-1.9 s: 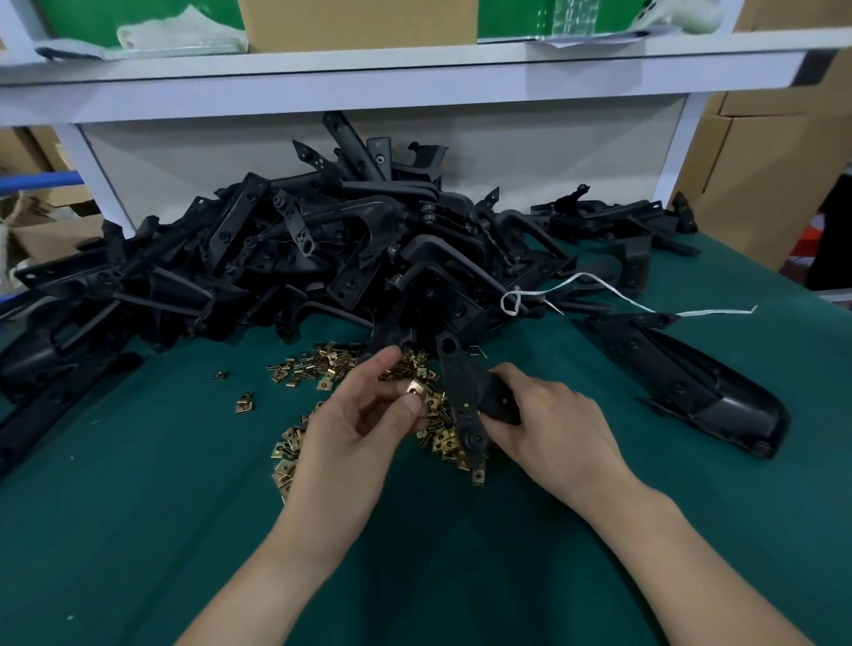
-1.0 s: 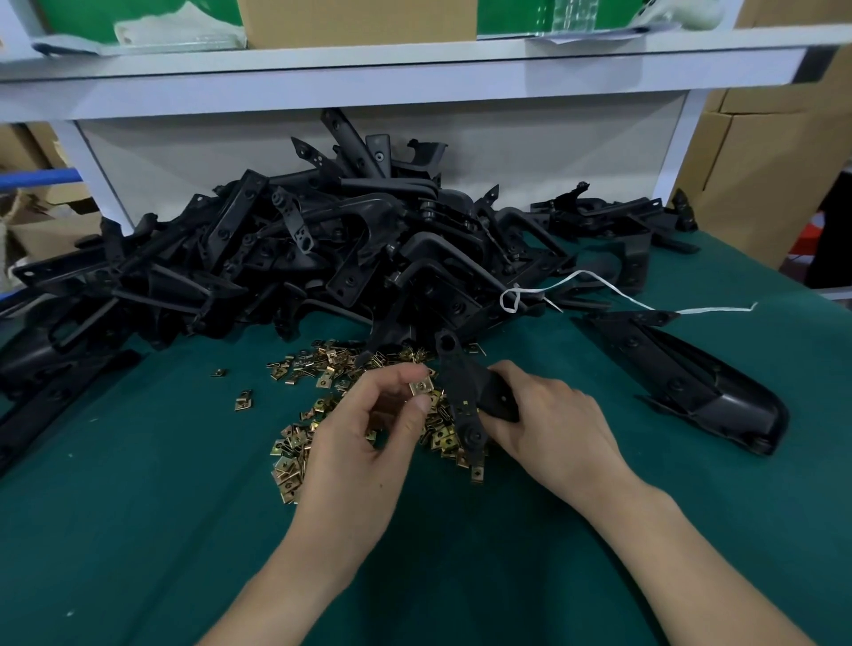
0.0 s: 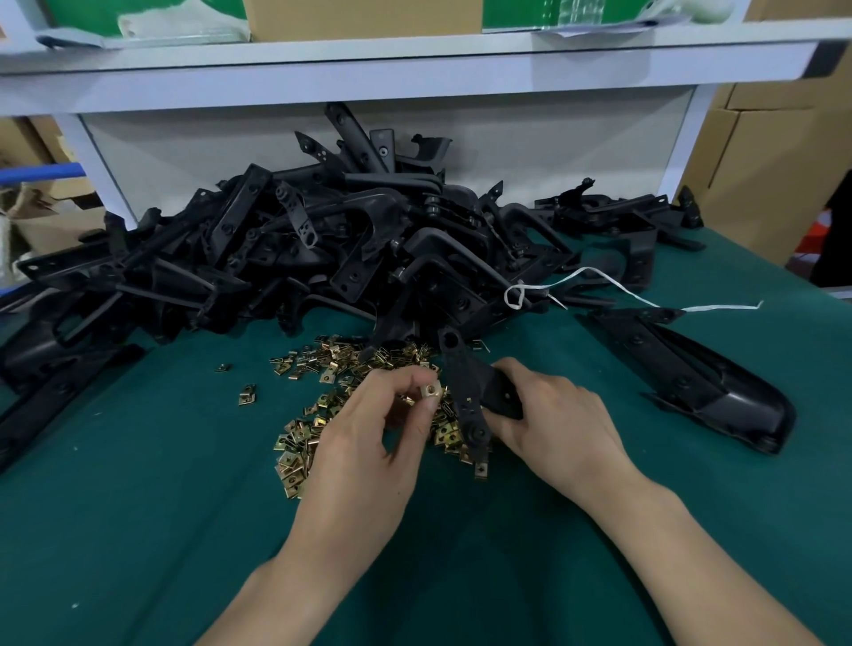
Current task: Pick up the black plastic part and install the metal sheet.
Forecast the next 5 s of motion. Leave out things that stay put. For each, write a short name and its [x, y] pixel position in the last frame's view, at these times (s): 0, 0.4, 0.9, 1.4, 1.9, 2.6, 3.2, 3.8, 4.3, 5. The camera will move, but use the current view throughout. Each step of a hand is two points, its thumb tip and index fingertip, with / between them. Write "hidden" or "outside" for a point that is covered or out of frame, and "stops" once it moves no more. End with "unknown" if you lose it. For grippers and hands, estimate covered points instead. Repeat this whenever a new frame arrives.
left hand: [430, 401]/[437, 379] [427, 398]/[431, 376] [422, 394]/[419, 372] [422, 395]/[421, 375] [425, 396]/[428, 371] [425, 395]/[427, 369] [416, 392]/[437, 379] [423, 393]/[436, 385] [427, 394]/[437, 386] [432, 395]/[448, 392]
right hand: [476, 406]/[488, 380] [474, 409]/[487, 382] [470, 412]/[484, 383] [467, 415]/[482, 386] [466, 415]/[479, 381] [466, 416]/[476, 379] [471, 418]/[479, 371] [469, 420]/[475, 371] stops

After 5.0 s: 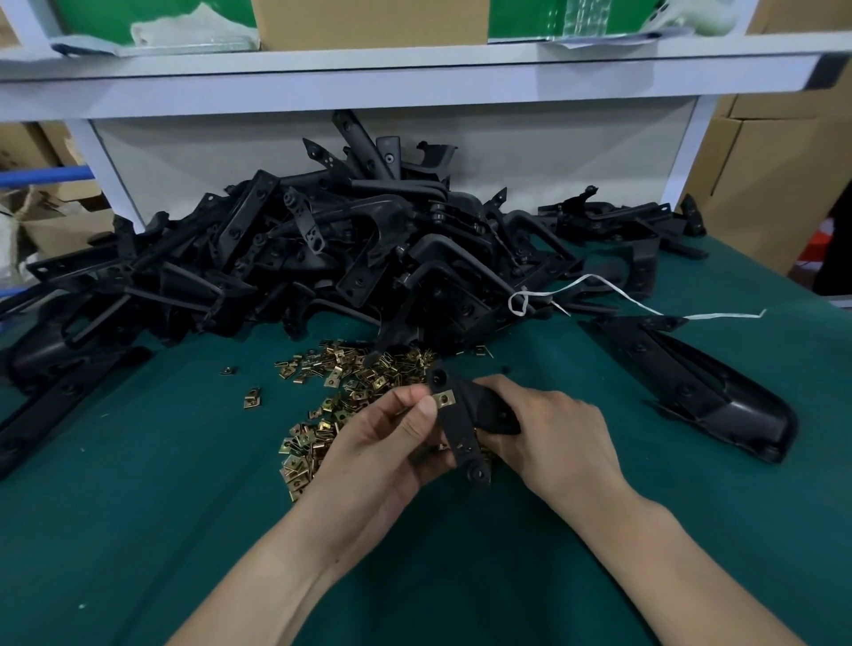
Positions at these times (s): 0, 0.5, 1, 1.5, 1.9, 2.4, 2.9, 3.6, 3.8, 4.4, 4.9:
black angled plastic part: [475, 406] [478, 403] [474, 407] [462, 403] [462, 399] [486, 383] [485, 387] [490, 380] stops
small brass metal clip: [445, 398] [446, 394] [439, 397] [423, 393] [429, 387] [460, 366] [458, 372] [466, 359] stops
left hand: [437, 401]/[453, 398] [435, 396]/[457, 410] [444, 397]/[455, 420] [436, 394]/[430, 412] [390, 363]/[433, 387] [402, 421]/[374, 393] [388, 412]/[382, 409] [398, 407]/[405, 399] [395, 392]/[399, 380] [391, 379]/[411, 362] [397, 374]/[412, 361]
right hand: [470, 426]/[474, 378] [470, 423]/[475, 376] [469, 421]/[472, 376] [459, 424]/[470, 394] [463, 425]/[480, 398] [484, 403]/[499, 374] [485, 405]/[499, 379] [486, 401]/[502, 379] [488, 403]/[504, 380] stops

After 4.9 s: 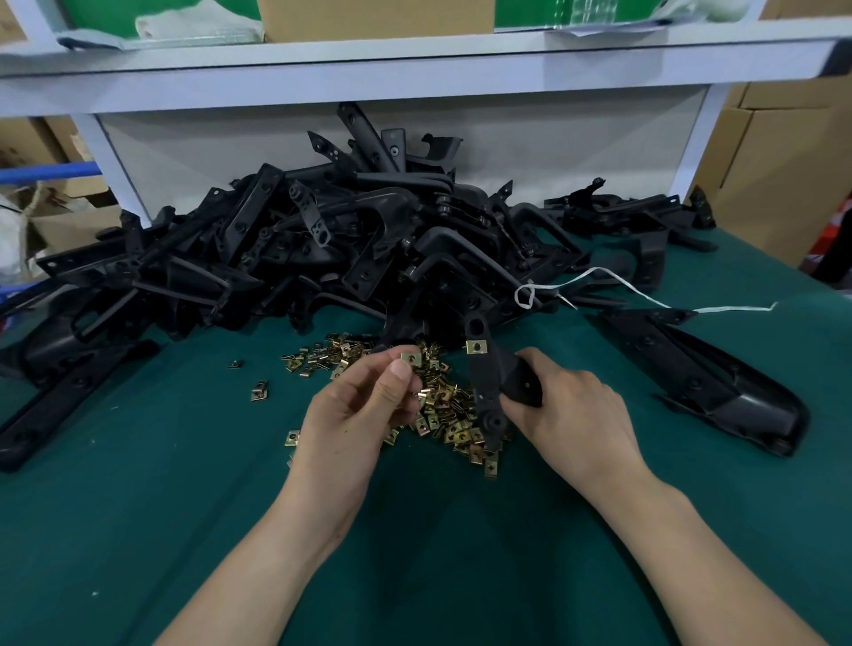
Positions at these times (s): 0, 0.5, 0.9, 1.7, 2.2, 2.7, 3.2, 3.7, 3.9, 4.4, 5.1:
black angled plastic part: [499, 372] [499, 372] [498, 372] [498, 373] [499, 373] [499, 373] [501, 372] [499, 372] [499, 372] [491, 379] [484, 382]
small brass metal clip: [477, 346] [475, 348] [474, 349] [474, 349] [475, 349] [475, 349] [477, 347] [475, 349] [475, 348] [465, 360] [455, 368]
small brass metal clip: [411, 358] [414, 368] [416, 375] [422, 383] [431, 384] [444, 387] [462, 395] [467, 399] [470, 400] [465, 409] [463, 407]
left hand: [404, 366]/[419, 353] [404, 358]/[417, 394] [398, 356]/[417, 398] [415, 372]/[430, 391] [428, 387]/[443, 370] [435, 387]/[450, 368] [452, 401]/[464, 379] [458, 409]/[469, 389] [457, 409]/[469, 388] [463, 405]/[478, 416] [469, 405]/[471, 433]
right hand: [493, 392]/[515, 374] [492, 393]/[513, 374] [493, 393]/[511, 373] [492, 393]/[510, 373] [492, 393]/[512, 374] [493, 394]/[513, 373] [494, 394]/[518, 370] [491, 396]/[513, 372] [492, 398]/[513, 373] [486, 400]/[507, 370] [481, 398]/[498, 368]

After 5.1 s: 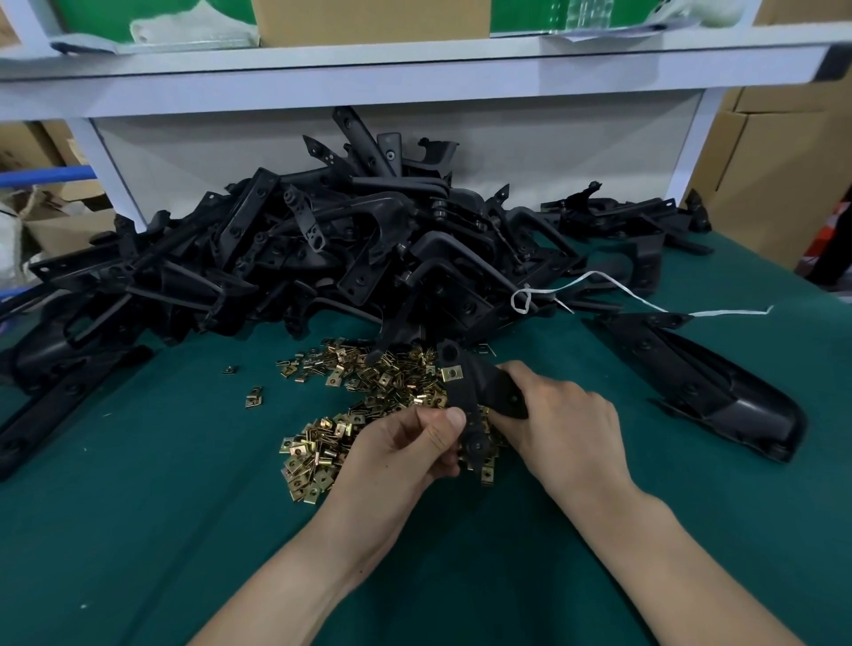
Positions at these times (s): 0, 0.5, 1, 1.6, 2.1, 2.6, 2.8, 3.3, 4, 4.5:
black angled plastic part: [481, 388] [484, 382] [487, 382] [484, 384] [484, 385] [479, 385] [480, 383] [480, 386] [466, 381] [439, 430]
small brass metal clip: [451, 373] [456, 364] [459, 362] [456, 366] [455, 365] [451, 363] [453, 361] [451, 364] [474, 318] [425, 375]
small brass metal clip: [458, 414] [457, 412] [459, 412] [460, 414] [462, 414] [459, 412] [458, 409] [458, 412] [526, 332] [472, 381]
left hand: [464, 412]/[466, 440] [444, 398]/[470, 424] [442, 407]/[475, 422] [443, 409]/[476, 421] [447, 409]/[481, 419] [446, 405]/[479, 416] [443, 402]/[479, 411] [446, 404]/[469, 425] [391, 368]/[418, 332] [412, 382]/[424, 357]
right hand: [477, 403]/[494, 373] [481, 400]/[499, 373] [483, 400]/[500, 374] [480, 402]/[500, 376] [478, 403]/[502, 381] [471, 407]/[492, 377] [473, 403]/[496, 379] [472, 403]/[491, 375] [450, 436]/[419, 463] [429, 447]/[396, 499]

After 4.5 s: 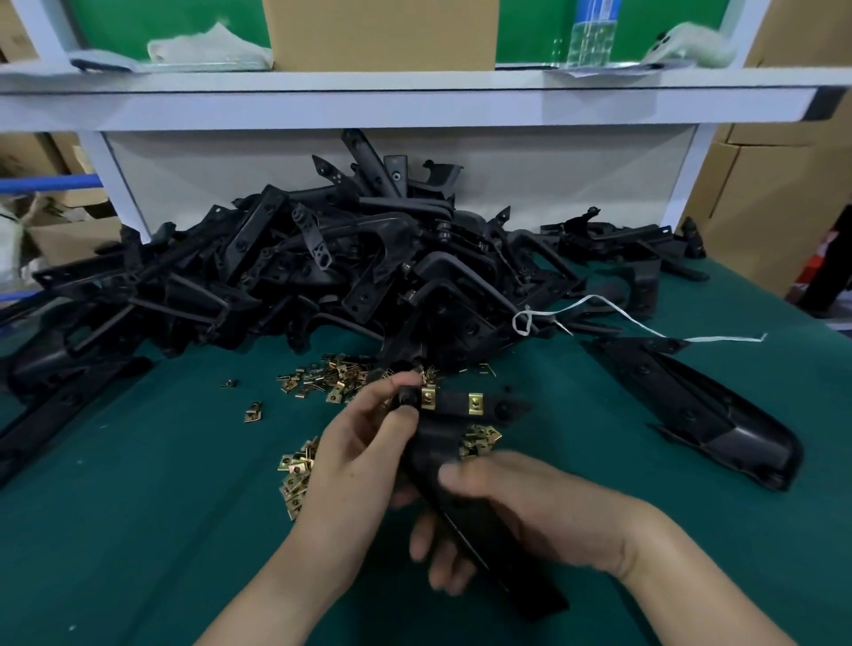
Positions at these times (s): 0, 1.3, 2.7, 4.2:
black angled plastic part: [442, 453] [425, 464] [430, 478] [428, 443]
small brass metal clip: [429, 397] [404, 411] [412, 430] [422, 403]
small brass metal clip: [475, 404] [447, 412] [456, 431] [468, 404]
left hand: [415, 403]/[428, 379] [388, 396]/[418, 391] [417, 407]/[432, 426] [425, 421]/[420, 380]
right hand: [433, 470]/[396, 523] [461, 414]/[445, 396] [445, 408]/[451, 442] [449, 425]/[458, 389]

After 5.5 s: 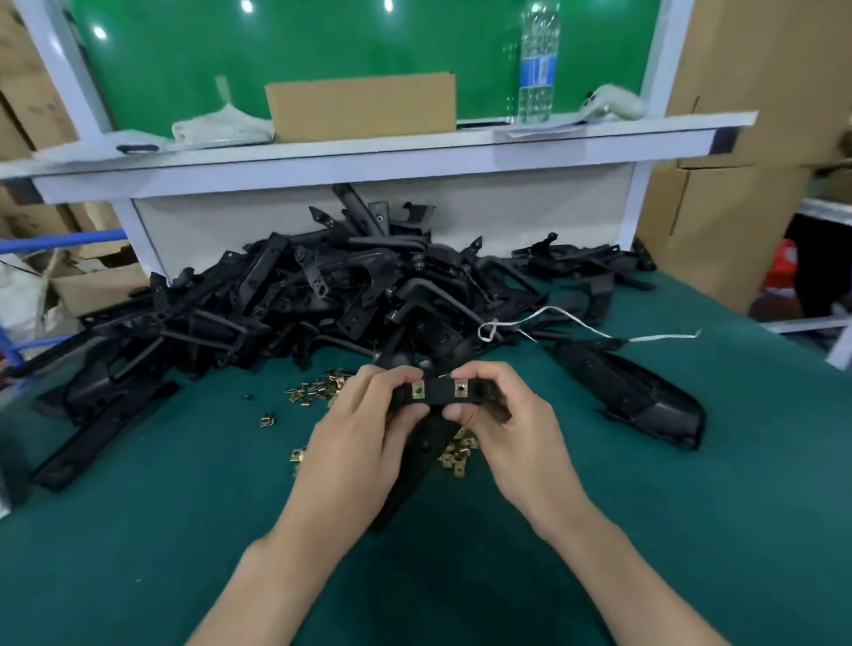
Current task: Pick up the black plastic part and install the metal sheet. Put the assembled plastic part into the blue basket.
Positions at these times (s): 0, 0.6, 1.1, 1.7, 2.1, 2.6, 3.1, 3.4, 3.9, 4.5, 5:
black angled plastic part: [429, 426] outside hidden hidden hidden hidden hidden hidden hidden hidden hidden
small brass metal clip: [418, 390] outside hidden hidden hidden hidden hidden hidden hidden hidden hidden
small brass metal clip: [461, 389] outside hidden hidden hidden hidden hidden hidden hidden hidden hidden
black angled plastic part: hidden hidden hidden hidden hidden hidden [378, 354] [382, 337] [380, 307] [404, 305] [426, 304]
left hand: [426, 404]/[424, 372] outside outside [484, 500]/[478, 453] [373, 462]/[334, 407] [383, 391]/[381, 357] [315, 363]/[321, 349] [317, 351]/[324, 336] [313, 362]/[319, 358] [353, 379]/[365, 373] [369, 381]/[389, 376]
right hand: [442, 404]/[450, 376] outside unknown

